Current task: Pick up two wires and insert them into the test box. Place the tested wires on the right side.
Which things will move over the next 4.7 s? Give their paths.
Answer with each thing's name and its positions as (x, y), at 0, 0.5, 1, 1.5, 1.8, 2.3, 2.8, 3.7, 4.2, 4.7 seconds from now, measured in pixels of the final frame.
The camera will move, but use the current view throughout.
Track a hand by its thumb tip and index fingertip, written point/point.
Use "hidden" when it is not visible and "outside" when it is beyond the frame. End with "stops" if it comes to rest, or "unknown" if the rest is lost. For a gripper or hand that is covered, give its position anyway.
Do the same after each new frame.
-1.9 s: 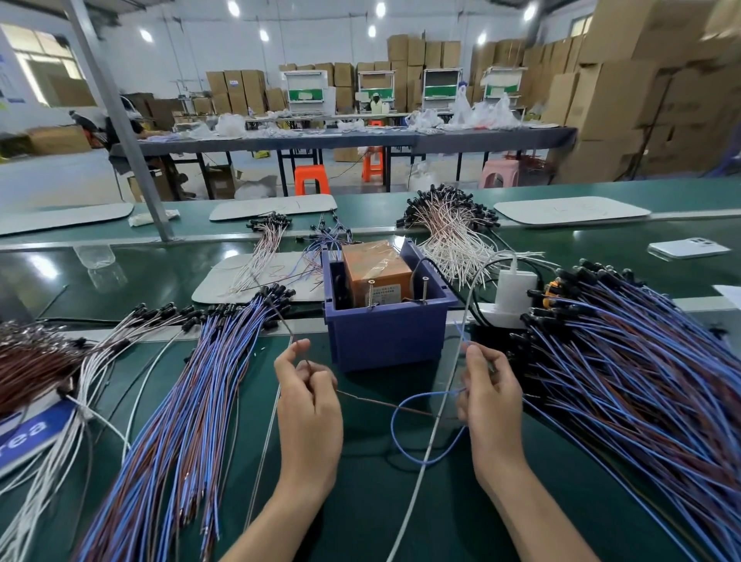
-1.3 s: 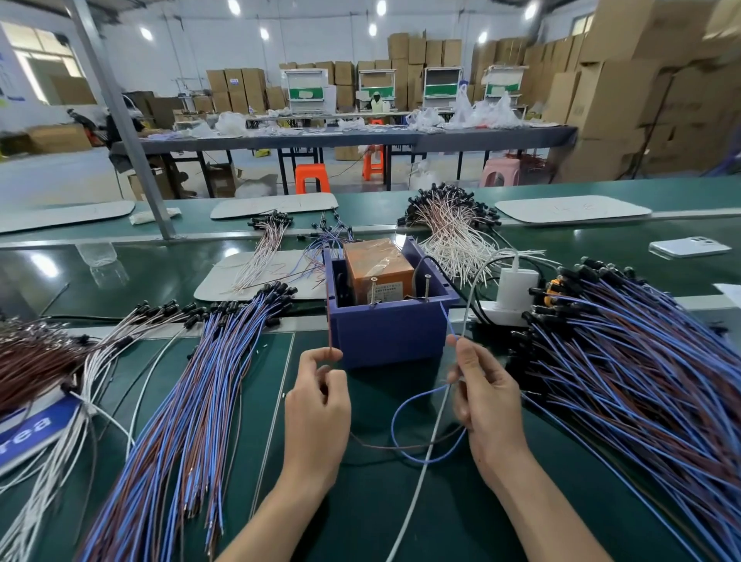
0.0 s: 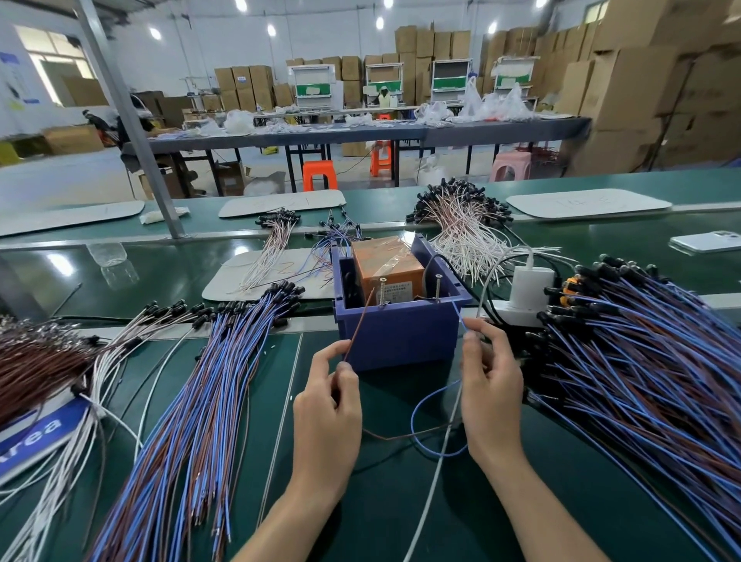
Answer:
blue and brown wire pair with black indicator lamp: (426, 431) (422, 434) (422, 434) (421, 434) (421, 436) (422, 438) (418, 461) (638, 216) outside hidden
left hand: (344, 365)/(358, 347) (345, 366)/(362, 351) (347, 370)/(362, 353) (345, 369)/(359, 354) (344, 370)/(359, 354) (345, 374)/(355, 358) (315, 375)/(308, 353) (619, 176)/(633, 200) (694, 227)/(679, 270) (488, 349)/(494, 389)
right hand: (470, 332)/(459, 323) (467, 332)/(456, 320) (464, 332)/(452, 320) (460, 329)/(451, 319) (460, 331)/(450, 320) (465, 333)/(455, 319) (509, 345)/(491, 331) (663, 247)/(627, 241) outside (608, 360)/(588, 335)

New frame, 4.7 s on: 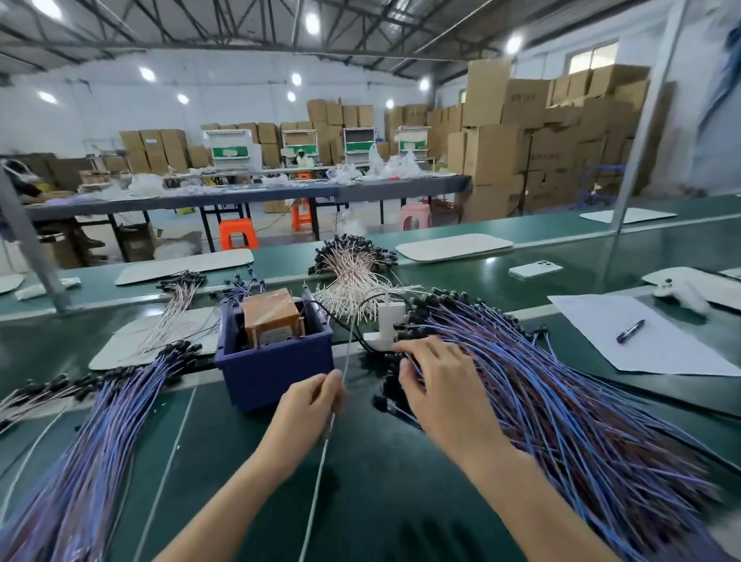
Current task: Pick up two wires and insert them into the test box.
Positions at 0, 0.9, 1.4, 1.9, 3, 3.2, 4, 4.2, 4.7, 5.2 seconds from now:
blue and brown wire pair with black indicator lamp: hidden hidden hidden hidden (198, 511) (193, 512) (283, 405) (279, 380) (327, 476) (333, 464)
left hand: (337, 370)/(345, 401) (222, 413)/(242, 412) (110, 382)/(122, 376) (88, 407)/(81, 418) (287, 415)/(280, 425) (282, 410)/(274, 418) (274, 405)/(271, 410) (213, 389)/(205, 396) (206, 378)/(206, 366) (334, 500)/(334, 459)
right hand: (403, 361)/(394, 347) (275, 416)/(262, 415) (279, 412)/(263, 415) (279, 410)/(262, 415) (355, 356)/(322, 360) (338, 352)/(316, 356) (389, 343)/(373, 335) (403, 347)/(386, 336) (392, 357)/(383, 346) (394, 370)/(399, 368)

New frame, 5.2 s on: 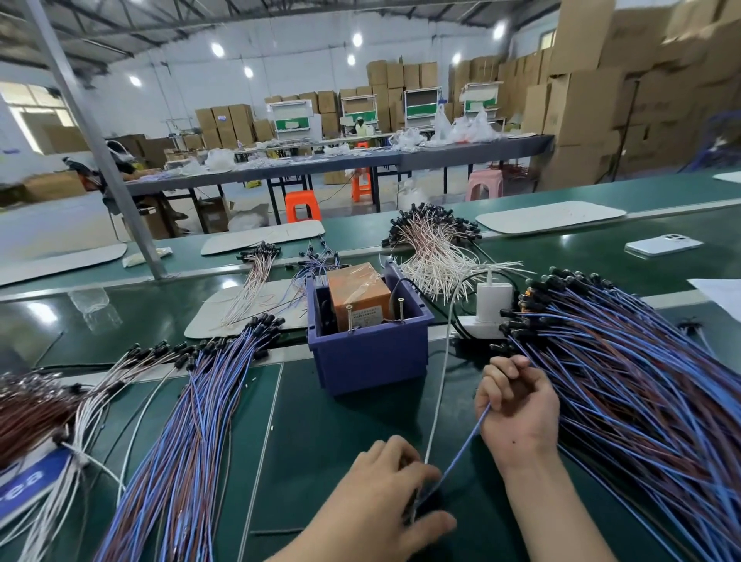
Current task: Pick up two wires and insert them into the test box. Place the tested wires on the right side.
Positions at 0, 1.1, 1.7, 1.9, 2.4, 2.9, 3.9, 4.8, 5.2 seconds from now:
blue and brown wire pair with black indicator lamp: (446, 473) (398, 488) (387, 495) (370, 470) (375, 453) (375, 455) (377, 455) (372, 456) (381, 456)
left hand: (458, 523)/(445, 466) (374, 407)/(385, 385) (368, 398)/(369, 404) (325, 383)/(330, 382) (318, 386)/(324, 353) (326, 383)/(331, 368) (328, 383)/(335, 373) (303, 381)/(306, 370) (327, 389)/(314, 355)
right hand: (514, 367)/(522, 366) (398, 377)/(376, 364) (376, 378)/(358, 380) (406, 363)/(387, 359) (420, 352)/(414, 347) (421, 351)/(414, 345) (419, 351)/(411, 348) (431, 358)/(417, 354) (461, 363)/(438, 390)

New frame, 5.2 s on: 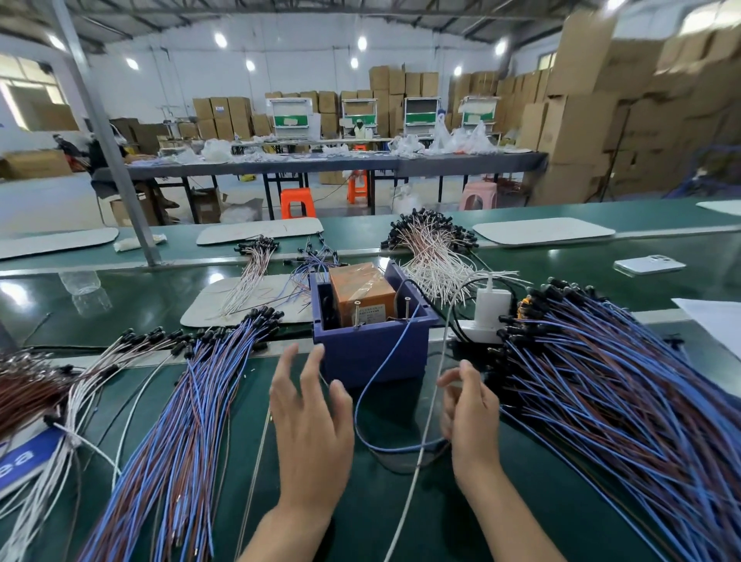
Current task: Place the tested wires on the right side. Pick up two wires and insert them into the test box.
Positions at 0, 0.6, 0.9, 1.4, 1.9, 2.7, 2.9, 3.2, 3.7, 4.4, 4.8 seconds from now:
blue and brown wire pair with black indicator lamp: (382, 450) (500, 387) (580, 231) (676, 307) hidden hidden hidden hidden hidden hidden hidden
blue and brown wire pair with black indicator lamp: hidden hidden hidden hidden hidden hidden hidden hidden hidden (168, 324) (410, 403)
left hand: (334, 381)/(322, 347) (498, 371)/(509, 378) (556, 206)/(586, 225) (619, 244)/(593, 295) (394, 358)/(413, 401) (334, 393)/(360, 425) (337, 391)/(360, 423) (333, 394)/(358, 424) (209, 350)/(226, 375) (171, 313)/(171, 324) (400, 409)/(390, 417)
right hand: (463, 364)/(440, 388) (523, 214)/(483, 278) (618, 215)/(586, 169) (731, 323)/(707, 324) (541, 387)/(529, 363) (369, 405)/(352, 409) (378, 393)/(358, 398) (382, 383)/(365, 387) (385, 379)/(367, 384) (392, 376)/(373, 379) (453, 344)/(420, 339)

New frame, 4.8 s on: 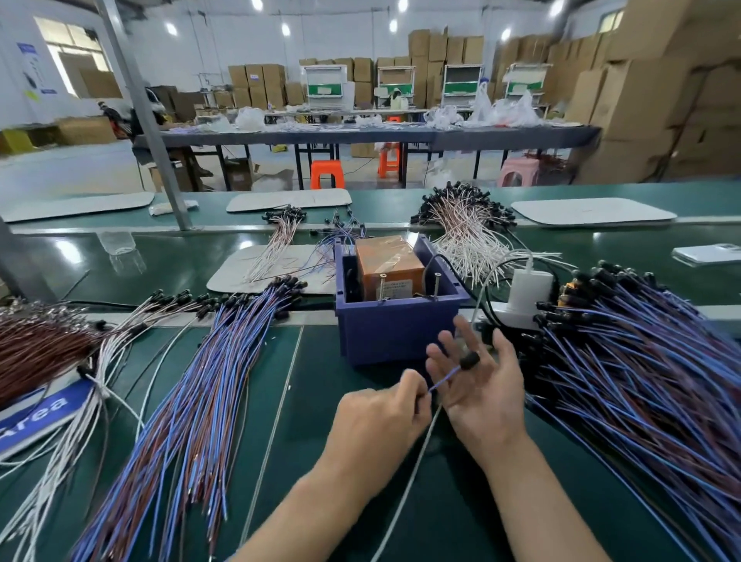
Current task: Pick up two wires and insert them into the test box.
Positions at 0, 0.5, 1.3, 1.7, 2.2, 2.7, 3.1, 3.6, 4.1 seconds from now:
blue and brown wire pair with black indicator lamp: (434, 387) (381, 361) (401, 433) (392, 443) (391, 406) (397, 416) (394, 421) stops
left hand: (423, 392)/(412, 400) (327, 352)/(328, 339) (395, 386)/(409, 369) (380, 377)/(390, 362) (316, 356)/(328, 326) (335, 350)/(345, 344) (338, 352)/(350, 347) stops
right hand: (485, 328)/(449, 321) (490, 323)/(472, 320) (415, 347)/(389, 340) (407, 343)/(388, 342) (455, 330)/(446, 312) (453, 333)/(449, 331) (449, 339)/(446, 340) stops

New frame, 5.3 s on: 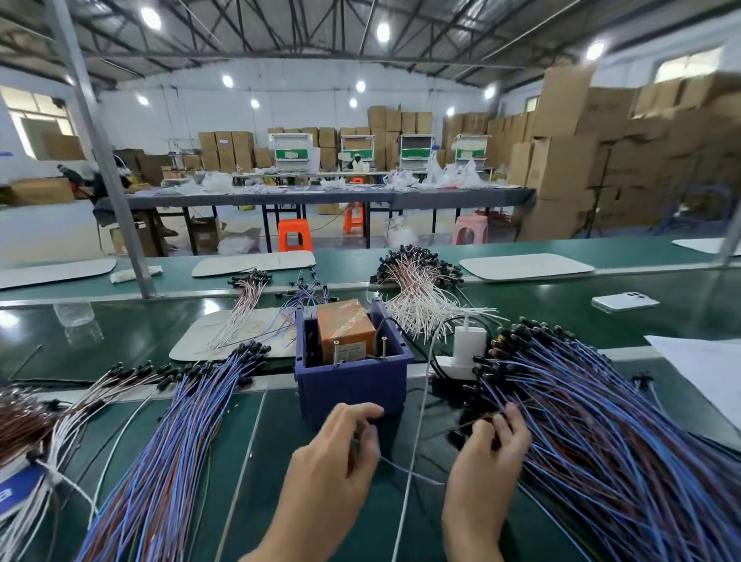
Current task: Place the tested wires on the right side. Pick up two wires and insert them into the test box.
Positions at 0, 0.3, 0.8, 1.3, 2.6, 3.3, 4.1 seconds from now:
blue and brown wire pair with black indicator lamp: (411, 473) (486, 426) (554, 295) (605, 386) hidden hidden hidden
blue and brown wire pair with black indicator lamp: hidden hidden hidden hidden hidden (171, 438) (395, 436)
left hand: (377, 430)/(388, 416) (501, 424)/(508, 401) (516, 242)/(527, 254) (550, 324)/(540, 363) (203, 383)/(202, 391) (175, 385)/(191, 372) (380, 439)/(387, 429)
right hand: (486, 419)/(509, 397) (517, 324)/(507, 307) (574, 309)/(552, 306) (635, 392)/(628, 384) (356, 421)/(346, 423) (362, 422)/(348, 426) (467, 357)/(450, 349)

